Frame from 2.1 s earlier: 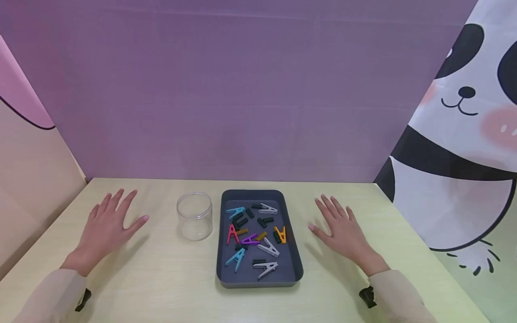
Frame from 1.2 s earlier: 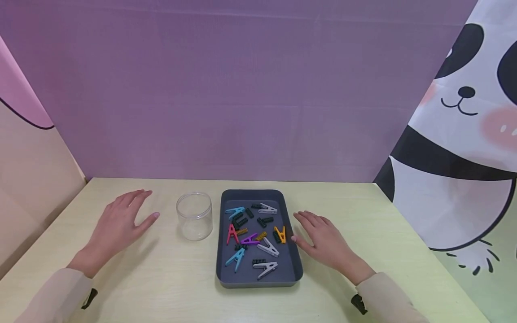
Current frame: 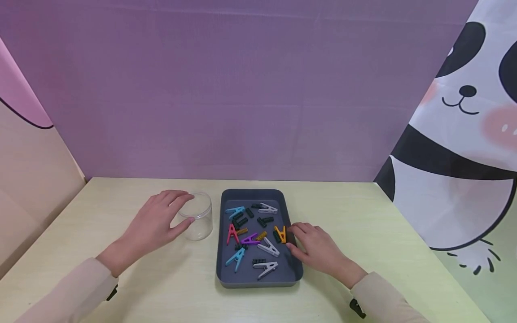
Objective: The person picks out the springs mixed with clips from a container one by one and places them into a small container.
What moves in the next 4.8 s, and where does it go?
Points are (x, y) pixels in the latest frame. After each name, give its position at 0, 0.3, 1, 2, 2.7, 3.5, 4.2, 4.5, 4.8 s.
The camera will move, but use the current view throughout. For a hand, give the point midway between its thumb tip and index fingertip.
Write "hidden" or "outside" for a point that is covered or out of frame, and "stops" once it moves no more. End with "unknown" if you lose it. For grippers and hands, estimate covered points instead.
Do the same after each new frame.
black coil spring: (241, 247) (241, 247) (241, 247) (241, 247) (242, 247) (242, 246) (239, 244) (237, 235) (233, 224)
left hand: (205, 207) (215, 211) (238, 226) (248, 242) (249, 243) (250, 243) (251, 239) (247, 233) (243, 223)

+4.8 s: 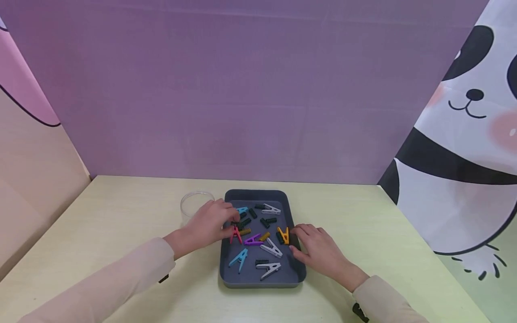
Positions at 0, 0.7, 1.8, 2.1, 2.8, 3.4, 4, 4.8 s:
black coil spring: (237, 224) (218, 203) (200, 203) (196, 205) (188, 224) stops
left hand: (246, 224) (227, 203) (210, 201) (211, 202) (214, 199) (230, 202) (250, 226) (266, 254)

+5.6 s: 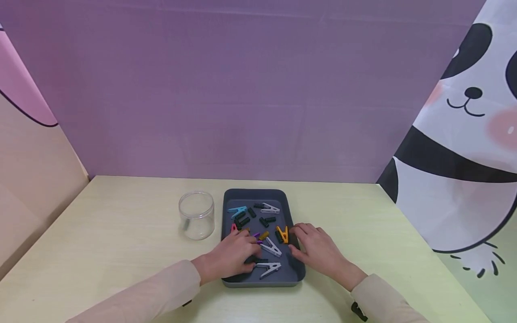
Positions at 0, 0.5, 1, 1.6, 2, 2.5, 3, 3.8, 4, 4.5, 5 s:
black coil spring: (262, 260) (262, 259) (262, 259) (257, 247) (245, 227) (227, 200) (209, 194) (197, 200) (196, 201) (210, 220) (210, 220)
left hand: (267, 257) (267, 256) (268, 255) (263, 242) (251, 225) (233, 202) (215, 195) (206, 199) (206, 199) (208, 198) (215, 195)

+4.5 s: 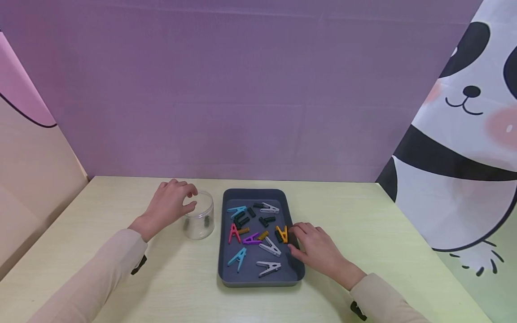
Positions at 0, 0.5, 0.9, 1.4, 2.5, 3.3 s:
left hand: (207, 198) (214, 195) (226, 199) (243, 212) (255, 225) (258, 228)

